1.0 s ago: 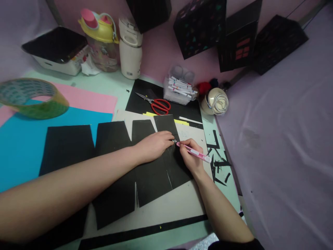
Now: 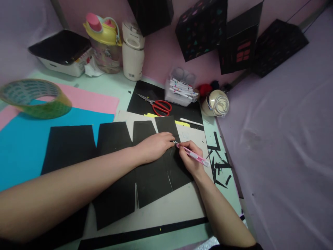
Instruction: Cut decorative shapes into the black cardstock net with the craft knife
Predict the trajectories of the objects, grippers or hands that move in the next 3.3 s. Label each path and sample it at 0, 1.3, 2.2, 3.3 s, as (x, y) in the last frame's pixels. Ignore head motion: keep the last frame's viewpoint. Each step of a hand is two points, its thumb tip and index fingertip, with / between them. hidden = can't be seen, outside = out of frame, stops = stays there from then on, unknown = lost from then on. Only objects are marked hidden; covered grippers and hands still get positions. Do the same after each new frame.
pink craft knife: (193, 154) (193, 158) (193, 159) (203, 161)
left hand: (170, 145)/(175, 147) (169, 145)/(174, 147) (160, 136)/(170, 135) (82, 60)/(51, 46)
right hand: (181, 148)/(180, 148) (182, 151)/(181, 152) (180, 152)/(182, 155) (192, 148)/(190, 147)

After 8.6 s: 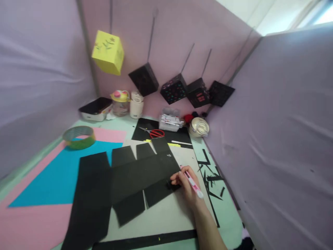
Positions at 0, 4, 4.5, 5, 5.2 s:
white tissue: hidden hidden (130, 116) (109, 113) (108, 113)

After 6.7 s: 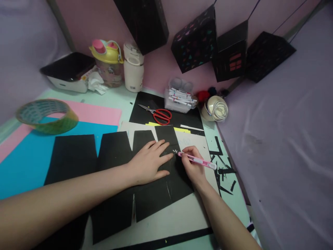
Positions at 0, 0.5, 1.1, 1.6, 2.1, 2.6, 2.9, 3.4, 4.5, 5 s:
pink craft knife: (197, 160) (195, 160) (195, 161) (194, 163) (195, 166) (196, 171) (198, 172) (202, 168) (195, 166) (197, 166)
right hand: (184, 153)/(183, 155) (181, 153)/(185, 159) (181, 153)/(184, 159) (181, 155)/(185, 161) (180, 158)/(185, 164) (180, 161)/(184, 165) (181, 164)/(186, 168) (186, 160)/(189, 164) (181, 158)/(185, 162) (182, 158)/(185, 162)

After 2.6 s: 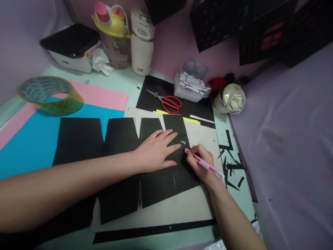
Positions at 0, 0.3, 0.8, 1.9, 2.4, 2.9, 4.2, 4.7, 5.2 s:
pink craft knife: (204, 164) (206, 165) (212, 162) (204, 158) (206, 159) stops

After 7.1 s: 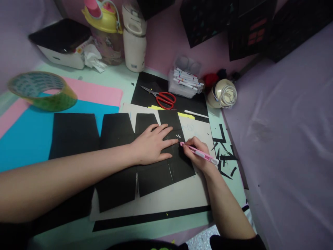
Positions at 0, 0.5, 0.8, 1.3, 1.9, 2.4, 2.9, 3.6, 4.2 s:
pink craft knife: (199, 153) (200, 146) (187, 150) (182, 148) (190, 148) (193, 153) (223, 138) (205, 145) (203, 144)
left hand: (172, 155)/(177, 140) (172, 154)/(174, 133) (173, 155)/(174, 133) (172, 154)/(174, 133) (172, 155)/(177, 137) (172, 155)/(178, 141) stops
right hand: (183, 146)/(188, 149) (187, 138)/(186, 132) (179, 142)/(178, 138) (178, 141)/(179, 138) (184, 140)/(188, 137) (185, 144)/(189, 141) (204, 134)/(202, 135) (197, 146)/(193, 146) (194, 145)/(192, 146)

